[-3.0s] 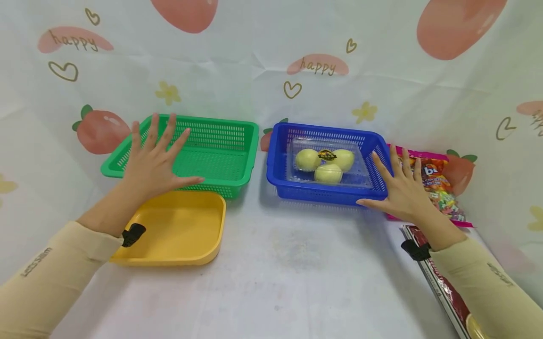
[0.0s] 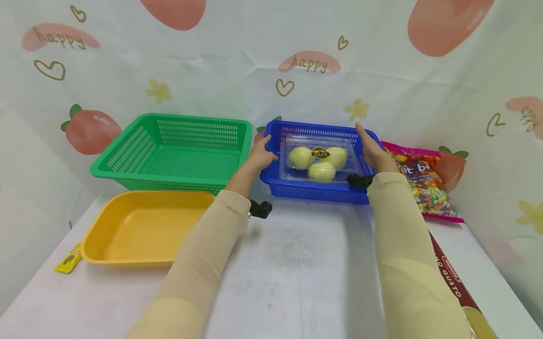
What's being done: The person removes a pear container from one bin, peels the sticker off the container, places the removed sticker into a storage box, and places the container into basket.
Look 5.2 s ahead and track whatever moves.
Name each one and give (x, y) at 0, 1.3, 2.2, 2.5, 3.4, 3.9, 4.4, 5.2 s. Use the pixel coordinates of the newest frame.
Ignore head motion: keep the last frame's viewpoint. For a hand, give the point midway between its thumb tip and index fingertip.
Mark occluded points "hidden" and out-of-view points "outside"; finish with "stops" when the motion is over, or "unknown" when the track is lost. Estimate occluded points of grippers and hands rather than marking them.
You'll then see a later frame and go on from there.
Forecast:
clear plastic container of pears: (321, 161) (318, 159) (318, 157) (318, 152) (325, 142) (327, 141) (326, 144) (312, 159)
black and gold sticker: (320, 153) (317, 152) (317, 148) (318, 142) (326, 130) (327, 129) (325, 133) (312, 143)
right hand: (356, 124) (340, 156) (343, 151) (346, 146) (355, 135) (357, 135) (355, 136) (347, 147)

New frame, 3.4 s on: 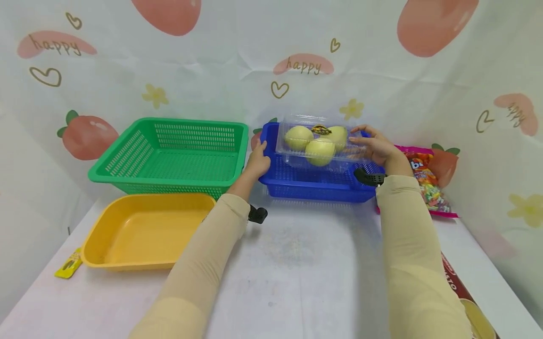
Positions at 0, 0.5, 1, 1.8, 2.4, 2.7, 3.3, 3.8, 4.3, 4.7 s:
clear plastic container of pears: (320, 142) (321, 140) (321, 144) (307, 158) (297, 175) (296, 186) (292, 212) (289, 223) (288, 229) (287, 232)
black and gold sticker: (321, 130) (321, 129) (319, 133) (307, 143) (297, 164) (293, 174) (290, 200) (288, 212) (287, 218) (286, 220)
left hand: (262, 147) (282, 118) (286, 125) (270, 136) (254, 158) (248, 170) (243, 201) (243, 214) (245, 220) unknown
right hand: (349, 135) (351, 134) (349, 135) (342, 146) (336, 169) (334, 179) (331, 206) (329, 218) (324, 225) (320, 227)

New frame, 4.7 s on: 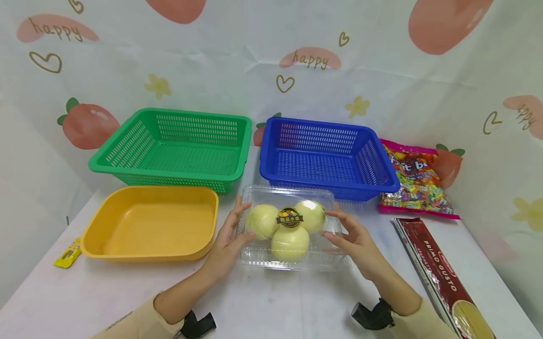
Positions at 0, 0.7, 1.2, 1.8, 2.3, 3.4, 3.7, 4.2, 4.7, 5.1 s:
right hand: (323, 226) (320, 228) (320, 227) (319, 227) (327, 220) (310, 194) (294, 194) (273, 203) (272, 209) (276, 214)

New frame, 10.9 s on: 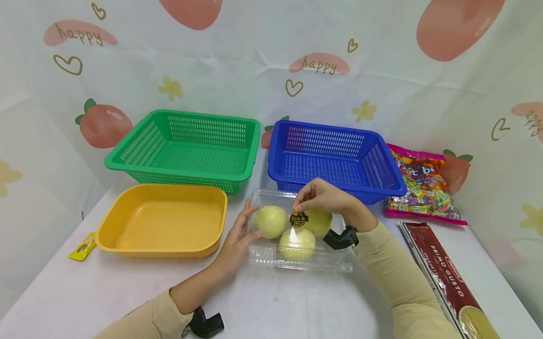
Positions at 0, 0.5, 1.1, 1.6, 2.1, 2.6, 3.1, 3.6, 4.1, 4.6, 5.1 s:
black and gold sticker: (299, 219) (299, 219) (300, 218) (300, 217) (300, 216) (300, 216) (300, 215) (300, 213) (300, 214) (299, 210) (288, 203)
right hand: (293, 211) (294, 211) (295, 210) (296, 208) (295, 207) (295, 206) (295, 205) (295, 205) (294, 204) (294, 202) (289, 198)

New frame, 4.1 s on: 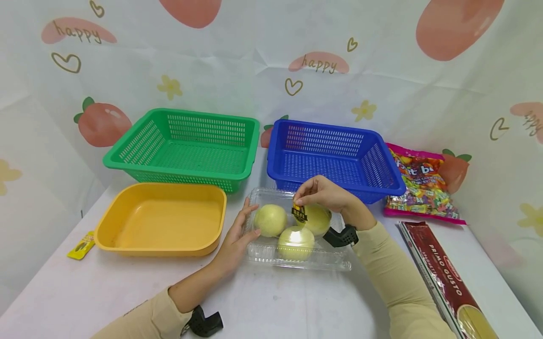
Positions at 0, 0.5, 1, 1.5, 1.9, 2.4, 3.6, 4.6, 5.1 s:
black and gold sticker: (300, 213) (298, 209) (287, 202) (286, 197) (272, 185) (241, 185) (199, 193) (168, 202) (158, 207)
left hand: (256, 219) (255, 219) (255, 219) (254, 216) (224, 204) (165, 186) (115, 198) (111, 200) unknown
right hand: (294, 204) (293, 201) (288, 197) (287, 192) (273, 182) (246, 179) (201, 187) (166, 195) (156, 199)

